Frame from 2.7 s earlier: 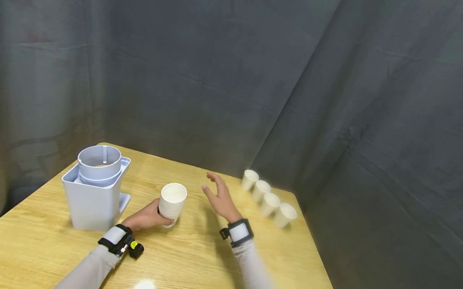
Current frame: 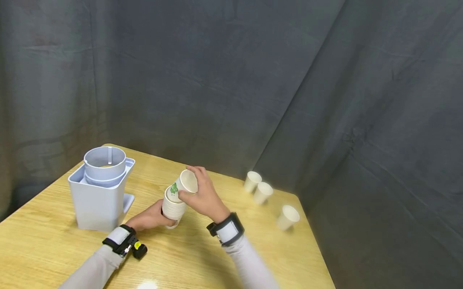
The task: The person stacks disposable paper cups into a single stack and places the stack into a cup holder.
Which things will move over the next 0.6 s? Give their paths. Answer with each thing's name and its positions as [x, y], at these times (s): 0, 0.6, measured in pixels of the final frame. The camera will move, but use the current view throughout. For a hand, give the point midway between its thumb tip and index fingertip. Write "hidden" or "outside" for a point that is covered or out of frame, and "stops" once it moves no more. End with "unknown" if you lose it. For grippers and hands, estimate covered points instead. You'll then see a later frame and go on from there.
white paper cup with green print: [183, 185] [175, 191]
right hand: [184, 180] [172, 186]

